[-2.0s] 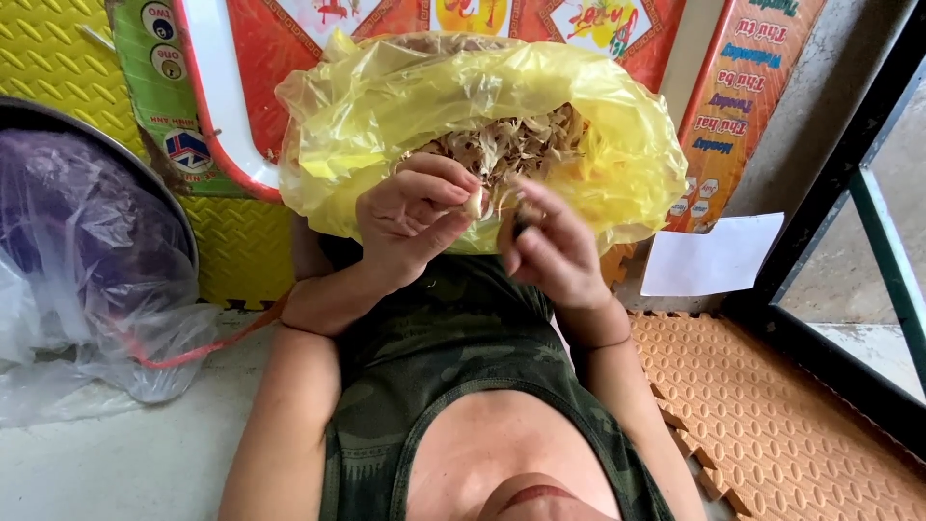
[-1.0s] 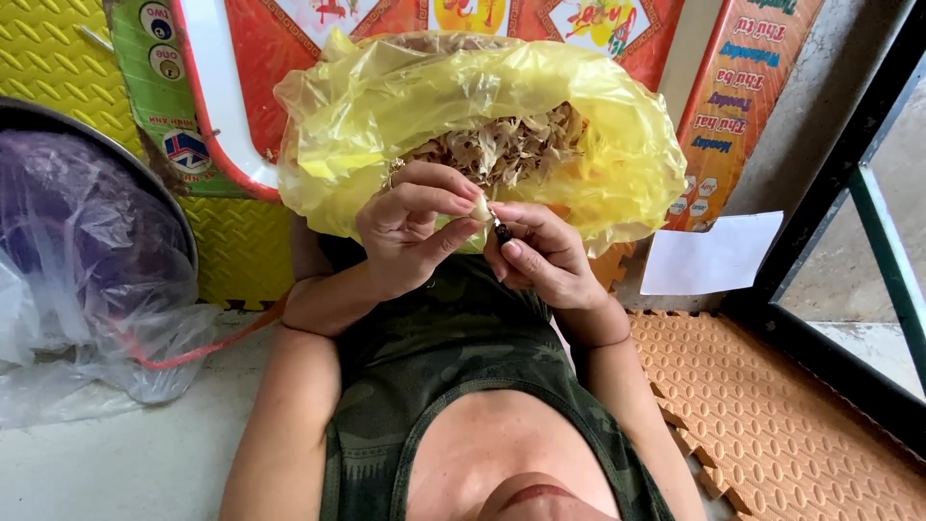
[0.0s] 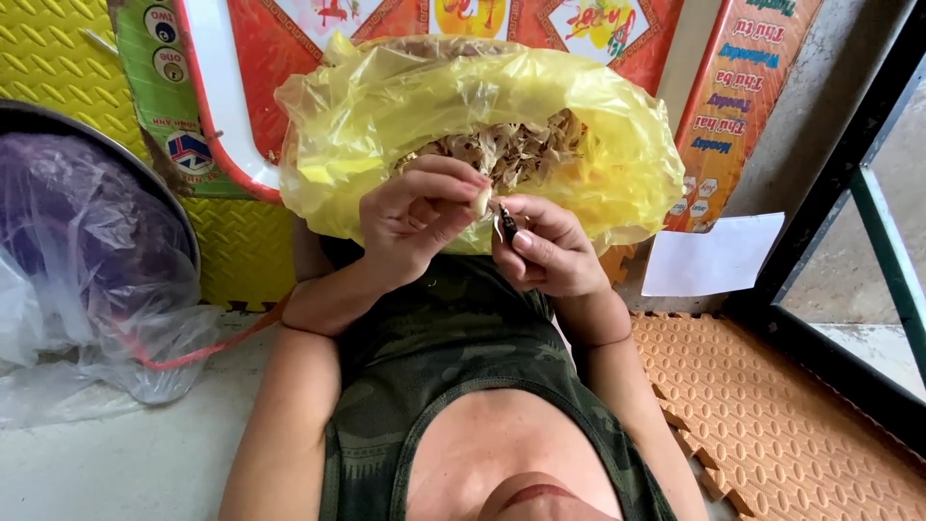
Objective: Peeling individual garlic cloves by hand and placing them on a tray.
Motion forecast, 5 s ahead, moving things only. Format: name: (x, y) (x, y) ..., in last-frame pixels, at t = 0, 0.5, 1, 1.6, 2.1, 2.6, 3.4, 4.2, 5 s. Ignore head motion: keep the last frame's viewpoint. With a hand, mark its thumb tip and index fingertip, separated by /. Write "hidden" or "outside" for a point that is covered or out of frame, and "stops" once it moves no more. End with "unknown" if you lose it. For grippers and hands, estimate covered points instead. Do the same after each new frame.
small black-handled knife: (508, 224) (518, 217) (502, 219) (490, 225) (491, 222) (492, 220) (525, 201) hidden hidden
left hand: (473, 211)/(469, 193) (456, 185)/(457, 172) (468, 201)/(465, 176) (464, 209)/(466, 187) (468, 206)/(468, 186) (467, 206)/(467, 185) (460, 205)/(462, 179) outside unknown
right hand: (525, 239)/(506, 199) (533, 227)/(516, 185) (507, 232)/(495, 167) (498, 242)/(479, 190) (498, 233)/(479, 189) (497, 229)/(476, 193) (535, 213)/(524, 164) (515, 196)/(515, 129) (544, 161)/(538, 135)

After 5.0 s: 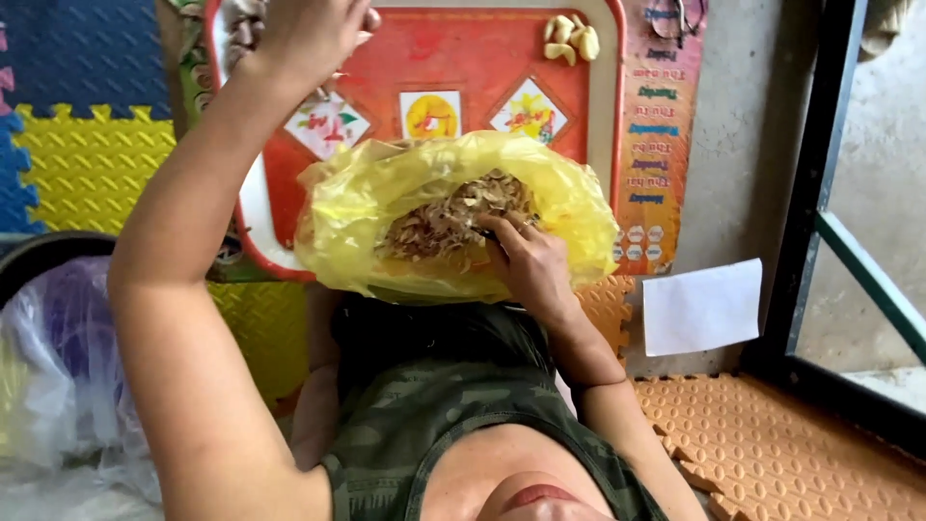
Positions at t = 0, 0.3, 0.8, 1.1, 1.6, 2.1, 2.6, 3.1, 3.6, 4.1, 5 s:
pinkish-white garlic clove: hidden hidden hidden hidden (465, 261) (435, 255) (435, 273) (436, 282) (437, 281) (436, 280) (417, 278)
small black-handled knife: hidden hidden hidden hidden (516, 280) (486, 267) (473, 289) (466, 289) (462, 285) (462, 288) (469, 280)
right hand: (492, 236)/(482, 216) (486, 232)/(489, 206) (495, 241)/(501, 197) (520, 234)/(512, 201) (476, 262)/(475, 252) (497, 276)/(474, 239) (492, 287)/(458, 257) (486, 294)/(457, 264) (478, 293)/(454, 263) (478, 293)/(455, 266) (484, 283)/(461, 252)

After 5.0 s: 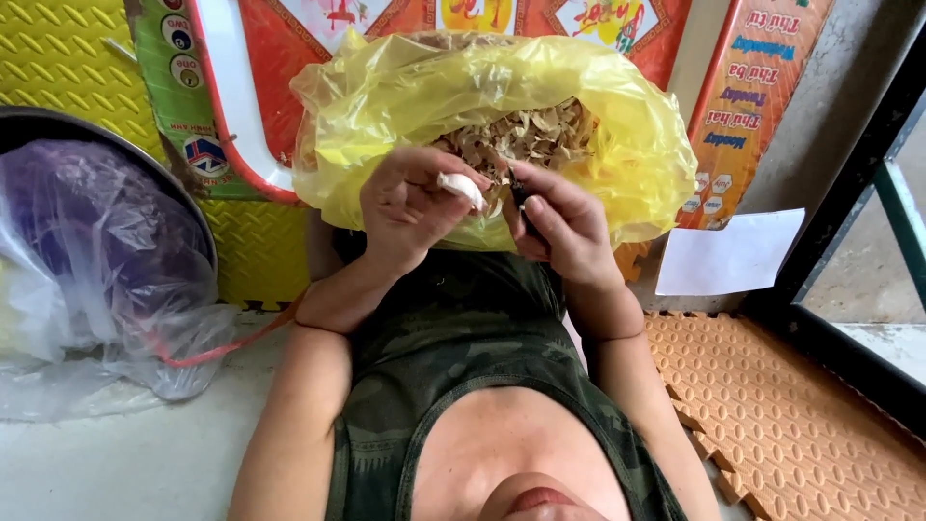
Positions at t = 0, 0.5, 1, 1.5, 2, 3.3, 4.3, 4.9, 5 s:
pinkish-white garlic clove: (462, 188) (466, 194) (471, 204) (467, 210) (479, 208) (461, 203) (471, 211) (468, 201) (468, 200)
small black-handled knife: (519, 197) (496, 217) (500, 220) (497, 224) (504, 216) (528, 206) (500, 228) (516, 207) (509, 217)
left hand: (467, 208)/(449, 174) (469, 201)/(457, 185) (481, 213)/(463, 193) (476, 222)/(462, 198) (483, 219)/(470, 203) (459, 222)/(452, 173) (485, 229)/(473, 203) (463, 208)/(465, 186) (466, 209)/(462, 188)
right hand: (537, 202)/(515, 161) (504, 231)/(489, 180) (512, 230)/(494, 185) (509, 231)/(490, 196) (514, 226)/(495, 194) (541, 215)/(523, 171) (502, 237)/(486, 200) (535, 217)/(516, 179) (522, 225)/(508, 173)

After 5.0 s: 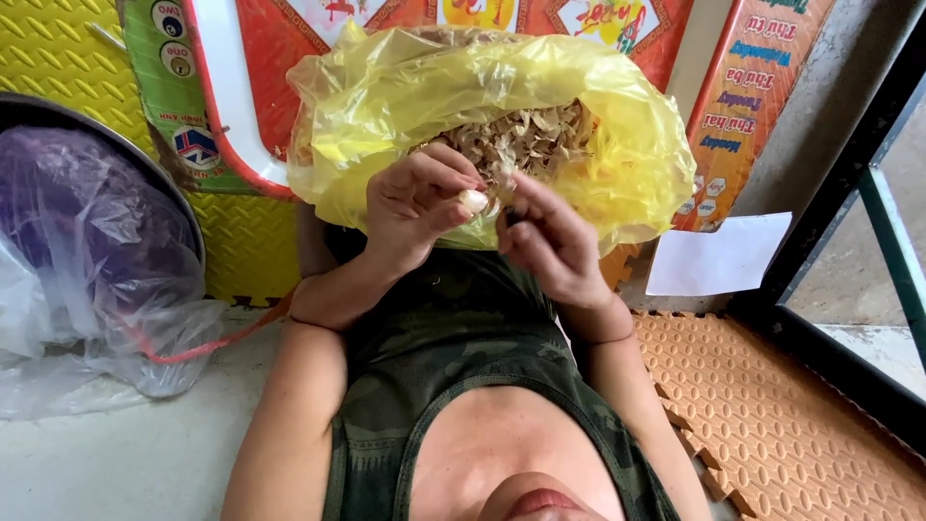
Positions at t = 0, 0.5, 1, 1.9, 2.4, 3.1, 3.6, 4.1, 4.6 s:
right hand: (524, 226)/(512, 173) (504, 231)/(491, 192) (529, 211)/(511, 156) (504, 234)/(484, 188) (520, 229)/(493, 190) (505, 231)/(487, 186) (529, 226)/(505, 187) (509, 237)/(493, 185) (504, 230)/(488, 188)

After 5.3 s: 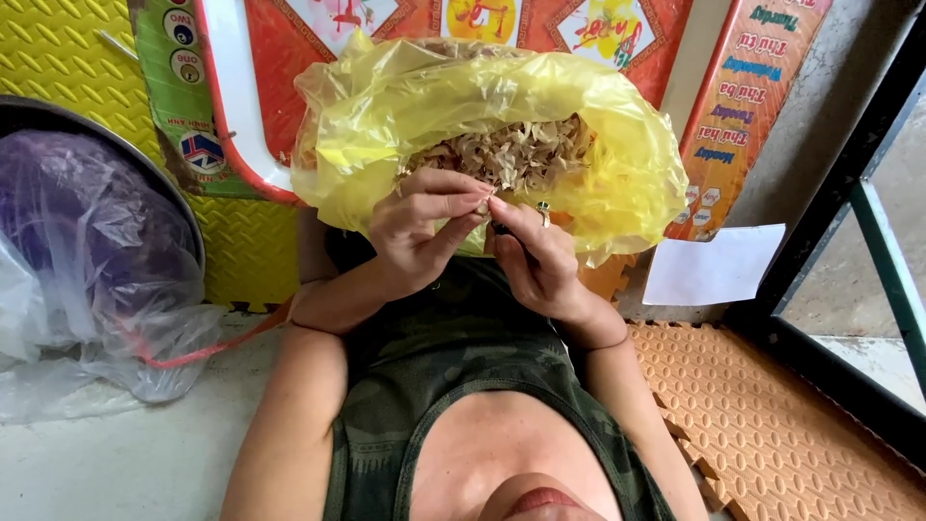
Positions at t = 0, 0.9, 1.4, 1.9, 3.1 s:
right hand: (506, 235)/(489, 195) (503, 235)/(491, 196) (528, 228)/(507, 191) (524, 226)/(506, 190) (507, 233)/(491, 195)

